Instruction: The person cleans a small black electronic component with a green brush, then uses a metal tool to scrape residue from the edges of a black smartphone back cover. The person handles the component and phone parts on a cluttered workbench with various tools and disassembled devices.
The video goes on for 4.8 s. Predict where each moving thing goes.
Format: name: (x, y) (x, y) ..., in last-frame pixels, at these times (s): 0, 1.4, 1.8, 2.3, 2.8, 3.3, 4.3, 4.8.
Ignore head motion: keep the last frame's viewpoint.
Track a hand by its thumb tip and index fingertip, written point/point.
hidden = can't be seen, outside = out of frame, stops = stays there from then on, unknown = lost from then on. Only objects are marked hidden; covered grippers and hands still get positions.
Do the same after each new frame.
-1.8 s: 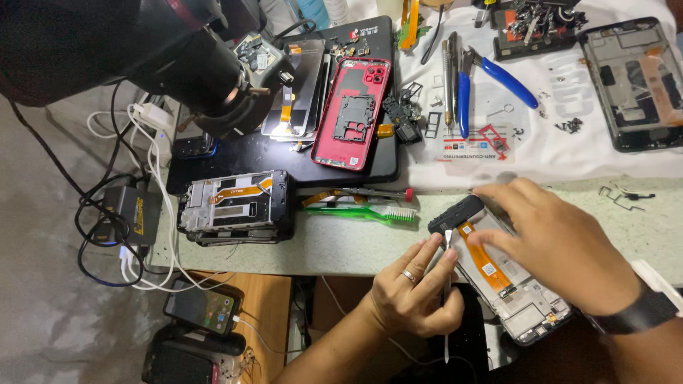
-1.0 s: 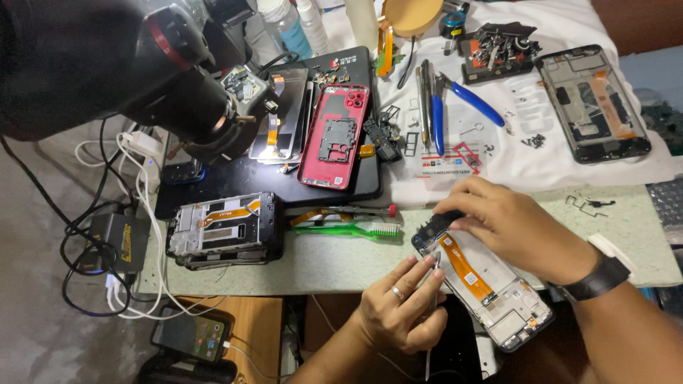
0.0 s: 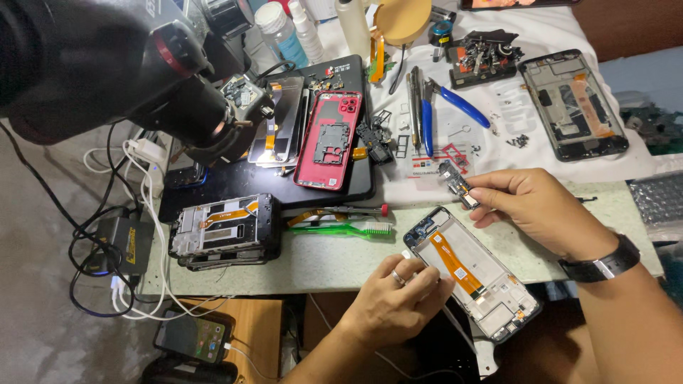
small black electronic component: (458, 185) (504, 169) (481, 183) (445, 205) (442, 209) (448, 200) (442, 209) (443, 214)
open phone frame with orange flex cable: (473, 275) (469, 233) stops
green toothbrush: (341, 229) (341, 229) (337, 242) (347, 228) (353, 222) (289, 187) (391, 203) (378, 200)
left hand: (438, 299)/(451, 282) (326, 236)/(334, 214) (343, 240)/(343, 231) (351, 235)/(348, 230) (358, 230)/(360, 220) (296, 195)/(295, 185) (397, 202)/(396, 205) (391, 199)/(391, 196)
right hand: (478, 195)/(465, 188) (523, 175)/(511, 171) (499, 188)/(487, 188) (462, 216)/(449, 209) (461, 215)/(452, 211) (463, 206)/(448, 199) (453, 218)/(435, 209) (451, 221)/(433, 212)

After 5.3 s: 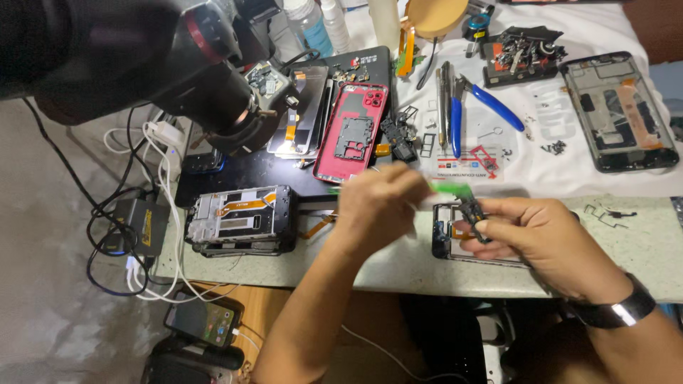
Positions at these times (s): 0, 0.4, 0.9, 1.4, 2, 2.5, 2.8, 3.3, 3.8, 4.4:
small black electronic component: (474, 218) (472, 213) (500, 190) (491, 193) (473, 200) (477, 199) (478, 214) (478, 228) (468, 245) (466, 255)
green toothbrush: (406, 190) (401, 199) (369, 252) stops
translucent spray bottle with black nozzle: (384, 23) (384, 23) (384, 23) (384, 23) outside outside (410, 263) (401, 279) (442, 282) (449, 280)
left hand: (419, 191)/(420, 191) (419, 197)/(421, 195) (389, 260)/(394, 250) (394, 265)/(395, 244) outside outside (357, 198)/(382, 156) (375, 248)/(371, 202) (463, 287)/(458, 242) (463, 286)/(459, 250)
right hand: (483, 223)/(461, 209) (482, 222)/(461, 213) (515, 198)/(501, 186) (507, 203)/(492, 190) (490, 211)/(474, 193) (493, 210)/(478, 194) (495, 225)/(477, 208) (493, 240)/(476, 221) (479, 253)/(463, 239) (474, 259)/(457, 245)

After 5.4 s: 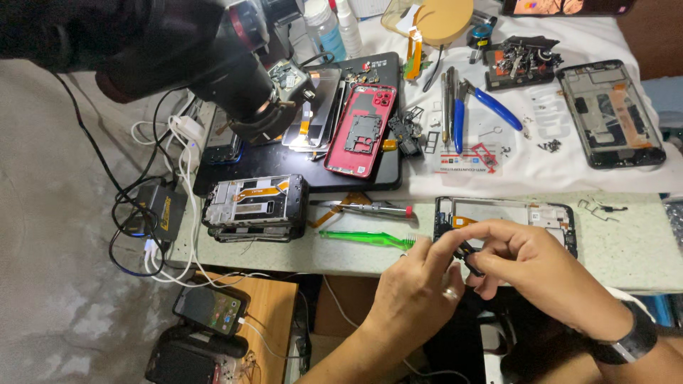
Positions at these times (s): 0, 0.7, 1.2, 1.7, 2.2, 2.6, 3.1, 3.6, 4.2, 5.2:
small black electronic component: (467, 256) (470, 232) (472, 228) (470, 230) (467, 229) (463, 229) (480, 217) (476, 217) (472, 218) (468, 211)
translucent spray bottle with black nozzle: hidden (446, 242) (451, 247) (457, 253) (457, 250) (435, 254) (410, 275) (422, 250) (424, 230) hidden
left hand: (457, 270)/(457, 235) (467, 266)/(472, 231) (472, 264)/(468, 224) (470, 257)/(463, 223) (463, 259)/(462, 221) (463, 257)/(443, 212) (398, 217)/(413, 192) (433, 229)/(423, 196) (408, 187)/(383, 155) (466, 250)/(471, 216)
right hand: (471, 253)/(454, 243) (488, 255)/(476, 233) (490, 254)/(473, 229) (486, 249)/(469, 228) (484, 251)/(467, 228) (483, 249)/(467, 223) (495, 235)/(481, 210) (490, 236)/(476, 210) (485, 235)/(473, 213) (481, 228)/(471, 207)

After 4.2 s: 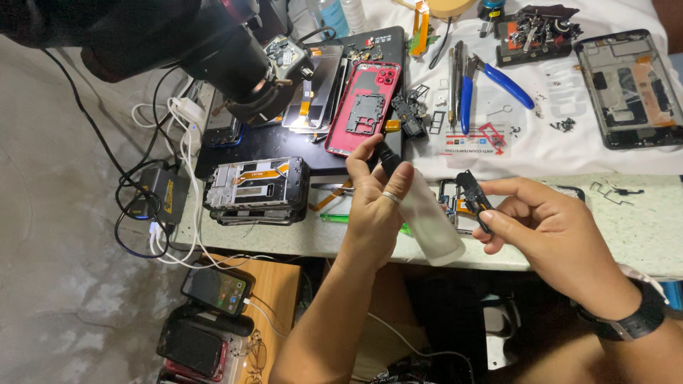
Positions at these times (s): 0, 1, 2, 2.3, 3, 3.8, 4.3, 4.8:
small black electronic component: (475, 199) (471, 192) (460, 198) (446, 215) (457, 200) (442, 230) (435, 246) (428, 237)
green toothbrush: (344, 219) (344, 219) (344, 219) (344, 219) (344, 219) (377, 231) (350, 228) (398, 259)
translucent spray bottle with black nozzle: (423, 211) hidden (413, 54) hidden hidden (353, 21) stops
left hand: (407, 167)/(383, 135) (467, 232)/(473, 197) (425, 58)/(413, 27) unknown
right hand: (488, 217)/(476, 194) (484, 209)/(474, 188) (474, 209)/(460, 191) (461, 223)/(449, 209) (472, 201)/(458, 195) (462, 232)/(456, 228) (451, 254)/(447, 246) (445, 262)/(446, 251)

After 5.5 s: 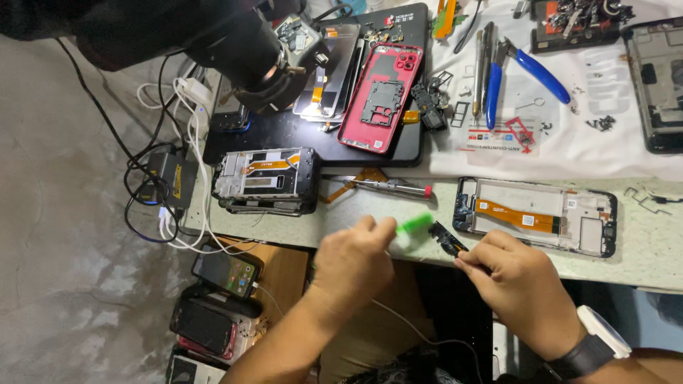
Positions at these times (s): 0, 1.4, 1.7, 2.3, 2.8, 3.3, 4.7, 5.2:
green toothbrush: (388, 233) (378, 230) (409, 234) (417, 232) (402, 226) (407, 227) (381, 221) (412, 241)
left hand: (385, 244)/(391, 243) (379, 235)/(373, 232) (411, 232)/(398, 227) (422, 237)/(408, 228) (414, 236)/(403, 228) (413, 233)/(399, 224) (405, 234)/(386, 227) (423, 244)/(405, 237)
right hand: (462, 266)/(466, 263) (464, 271)/(471, 267) (465, 272)/(467, 265) (463, 268)/(483, 266) stops

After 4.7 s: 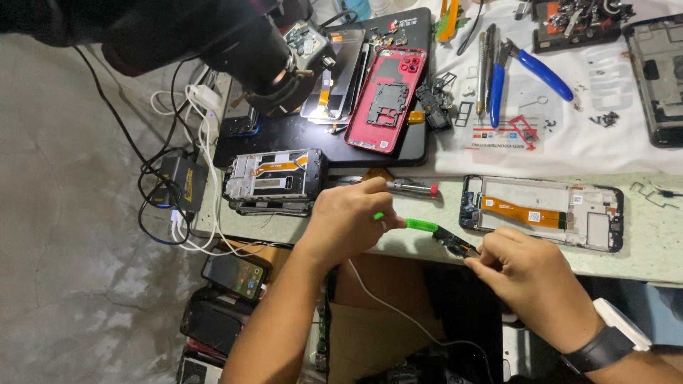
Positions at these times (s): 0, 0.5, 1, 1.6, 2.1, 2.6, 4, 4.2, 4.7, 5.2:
small black electronic component: (456, 243) (453, 240) (455, 242) (456, 242) (452, 240) (455, 243) (434, 245) (444, 236) (566, 96) (524, 98)
green toothbrush: (386, 218) (418, 238) (408, 233) (393, 224) (417, 247) (366, 223) (378, 228) (375, 196) (405, 189) (408, 193)
left hand: (411, 229)/(392, 222) (429, 239)/(411, 232) (427, 240)/(406, 235) (418, 230)/(395, 228) (433, 244)/(409, 239) (377, 224)/(367, 223) (375, 241)/(386, 227) (372, 208)/(375, 191) (398, 209)/(410, 184) (401, 213)/(411, 187)
right hand: (471, 263)/(491, 262) (468, 263)/(492, 261) (466, 263)/(491, 261) (466, 262)/(491, 261) (469, 263)/(491, 262) (471, 265)/(472, 250) (451, 265)/(459, 260) (461, 256)/(466, 242) (564, 119)/(583, 100) (523, 122)/(537, 103)

